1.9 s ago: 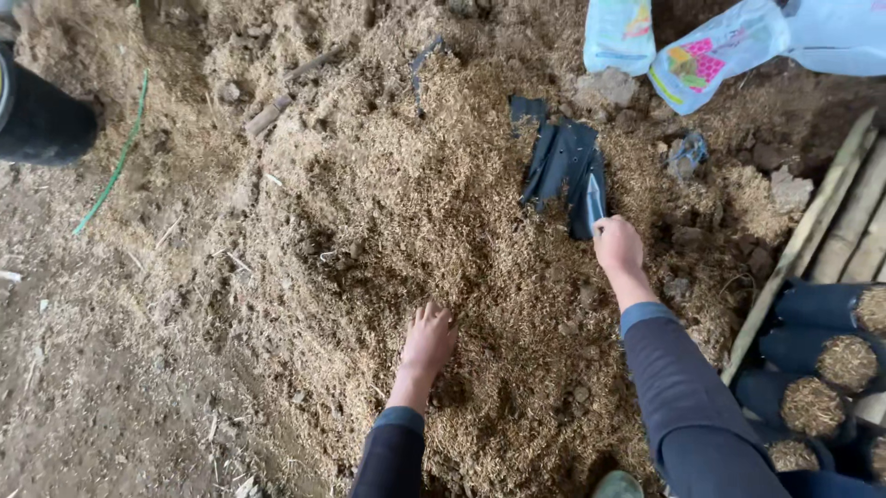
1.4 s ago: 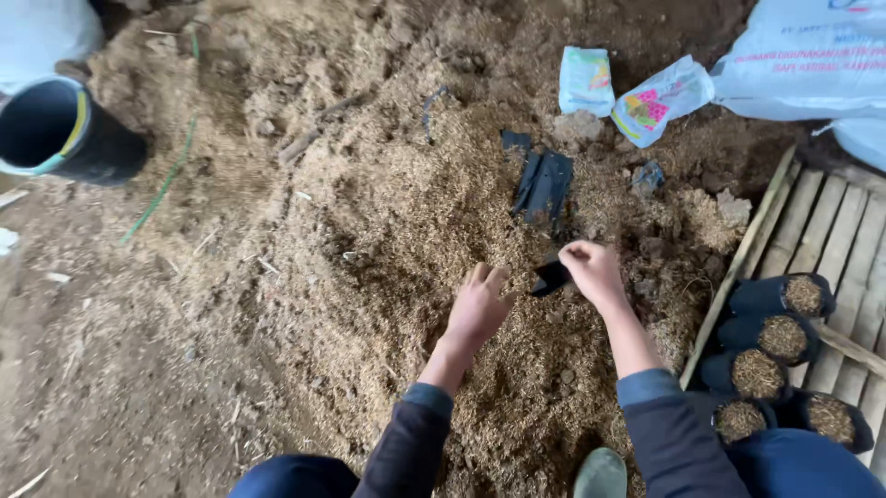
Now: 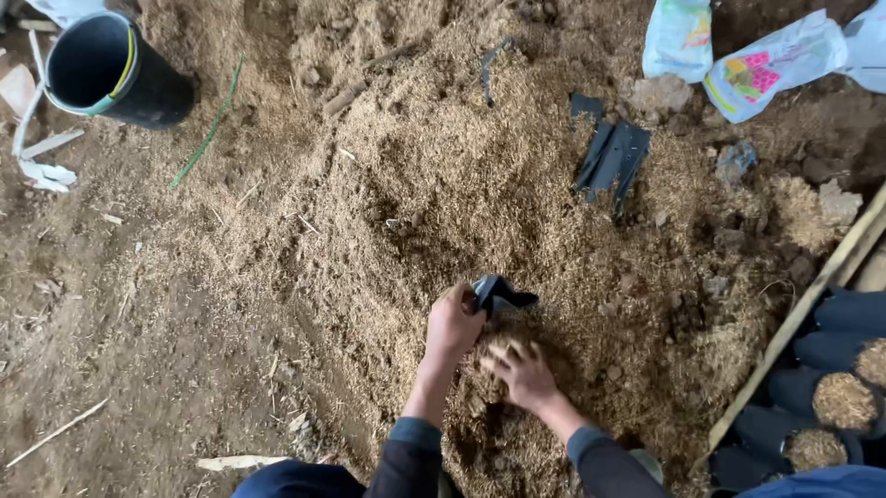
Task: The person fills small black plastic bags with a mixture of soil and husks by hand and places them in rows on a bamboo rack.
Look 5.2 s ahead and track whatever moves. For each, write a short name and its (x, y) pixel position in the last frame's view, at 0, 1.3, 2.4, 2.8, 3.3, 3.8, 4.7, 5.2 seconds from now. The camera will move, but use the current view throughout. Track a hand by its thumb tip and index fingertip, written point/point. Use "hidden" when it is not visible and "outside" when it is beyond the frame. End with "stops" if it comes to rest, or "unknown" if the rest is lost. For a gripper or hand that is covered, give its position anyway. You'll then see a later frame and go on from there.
small black plastic bag: (498, 293) (461, 227) (470, 228) (496, 259) (511, 316) (441, 259) (499, 312) (514, 341)
left hand: (481, 310)/(474, 297) (439, 291)/(417, 280) (452, 228)/(460, 227) (481, 261)/(496, 259) (479, 328)/(483, 333) (415, 288)/(427, 278) (478, 340)/(484, 340) (490, 360)/(495, 352)
right hand: (492, 396)/(482, 360) (562, 253)/(583, 238) (513, 328)/(526, 295) (538, 287)/(532, 283) (542, 329)/(539, 316) (411, 378)/(411, 357) (533, 298)/(528, 296) (539, 339)/(538, 330)

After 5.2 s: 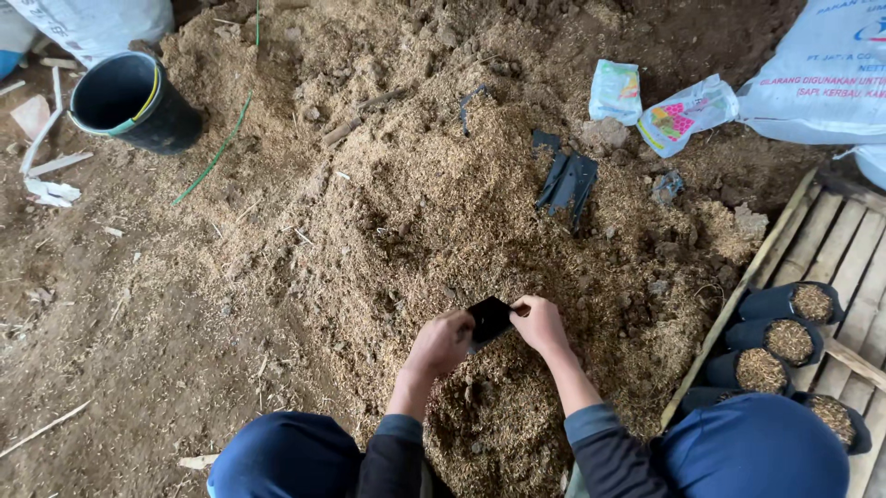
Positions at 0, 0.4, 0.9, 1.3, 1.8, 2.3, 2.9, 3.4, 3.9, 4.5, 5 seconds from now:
small black plastic bag: (489, 320) (490, 336) (476, 331) (487, 325) (490, 333) (486, 337) (482, 344) (479, 340) stops
left hand: (468, 336)/(473, 329) (472, 332)/(459, 328) (458, 332)/(454, 330) (468, 329)/(462, 326) (471, 336)/(467, 331) (471, 335)/(468, 330) (455, 344)/(452, 340) (454, 347)/(449, 345) (458, 351)/(453, 348) (458, 344)/(451, 350) (463, 345)/(458, 350)
right hand: (510, 317)/(509, 311) (507, 319)/(503, 312) (499, 308)/(522, 297) (524, 309)/(543, 309) (543, 272)/(536, 295) (480, 296)/(475, 310) (506, 331)/(500, 325) (516, 324)/(512, 319) (513, 343)/(513, 336) (536, 279)/(528, 299) (493, 291)/(485, 308)

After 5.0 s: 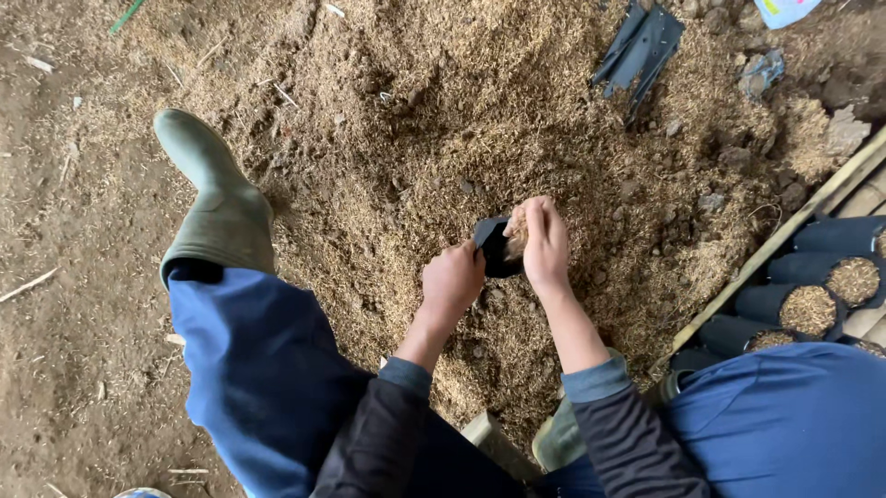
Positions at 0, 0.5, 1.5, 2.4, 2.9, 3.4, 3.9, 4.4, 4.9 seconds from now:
left hand: (481, 257)/(474, 261) (485, 266)/(467, 275) (479, 266)/(470, 271) (491, 260)/(481, 271) (489, 260)/(478, 270) (484, 272)/(474, 282) (486, 273)/(478, 283) (489, 271)/(481, 280) (488, 264)/(482, 275)
right hand: (534, 200)/(519, 220) (519, 241)/(526, 220) (525, 257)/(534, 233) (586, 196)/(562, 219) (501, 230)/(502, 236) (532, 233)/(534, 226) (503, 275)/(505, 248) (563, 229)/(557, 236) (548, 198)/(538, 217)

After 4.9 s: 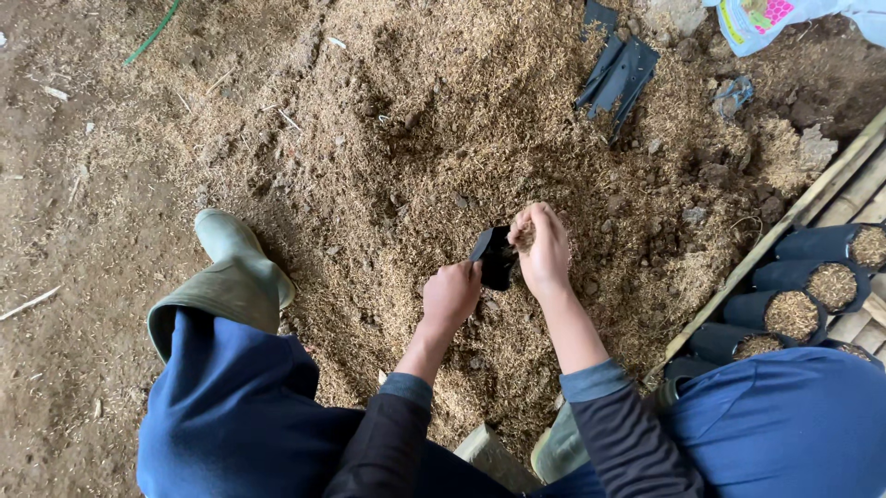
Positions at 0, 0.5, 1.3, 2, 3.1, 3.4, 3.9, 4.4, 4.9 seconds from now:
left hand: (481, 269)/(477, 281) (473, 268)/(469, 280) (476, 278)/(463, 282) (464, 252)/(459, 246) (465, 254)/(457, 253) stops
right hand: (536, 203)/(527, 221) (513, 244)/(513, 239) (507, 267)/(513, 252) (540, 229)/(545, 222) (513, 236)/(516, 231) (539, 209)/(551, 223) (550, 182)/(525, 213) (510, 202)/(498, 220) (543, 186)/(524, 187)

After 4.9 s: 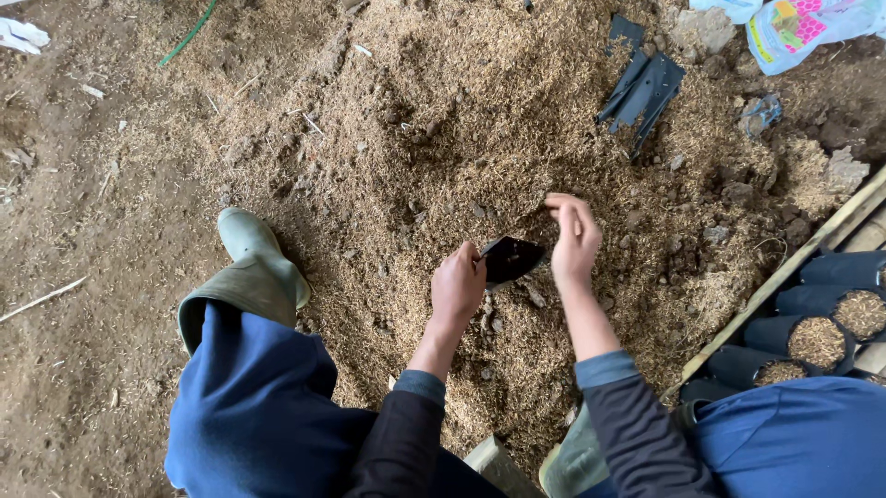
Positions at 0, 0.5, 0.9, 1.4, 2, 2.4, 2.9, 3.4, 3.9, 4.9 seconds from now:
left hand: (483, 265)/(475, 264) (482, 268)/(475, 268) (482, 268)/(475, 267) (483, 268)/(476, 266) (480, 268)/(473, 266) (476, 275)/(470, 272) (476, 270)/(470, 270) (474, 266)/(470, 268) (478, 267)/(471, 265) (465, 274)/(452, 280)
right hand: (566, 202)/(547, 201) (514, 270)/(516, 267) (576, 223)/(578, 252) (557, 201)/(545, 227) (533, 260)/(533, 252) (525, 245)/(526, 239) (517, 276)/(520, 270) (575, 226)/(565, 246) (549, 196)/(537, 217) (563, 264)/(560, 264)

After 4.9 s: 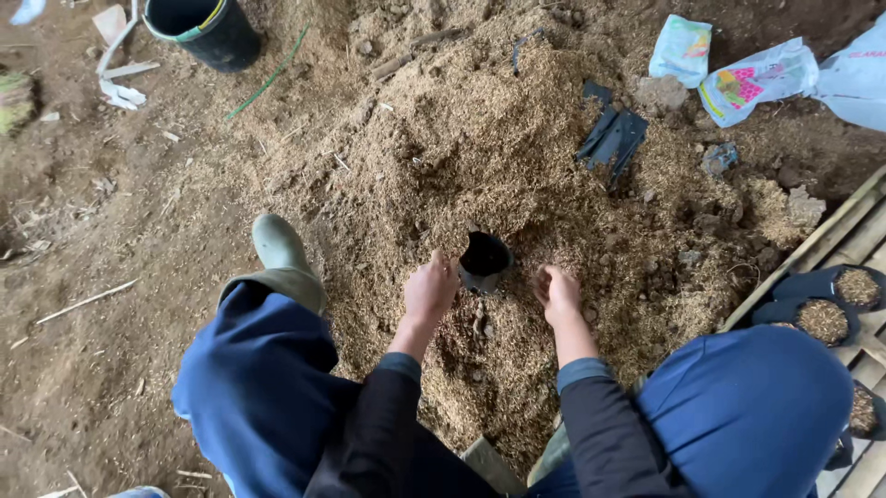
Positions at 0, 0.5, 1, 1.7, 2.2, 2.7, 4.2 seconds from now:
left hand: (456, 265)/(445, 272) (472, 252)/(451, 252) (464, 268)/(458, 273) (478, 255)/(467, 261) (487, 259)/(483, 252) (467, 253)/(472, 246) (472, 253)/(471, 261)
right hand: (545, 267)/(542, 268) (506, 248)/(518, 247) (503, 251)/(502, 253) (501, 293)/(511, 283) (550, 277)/(544, 268) (531, 285)/(531, 283) (478, 215)/(474, 222)

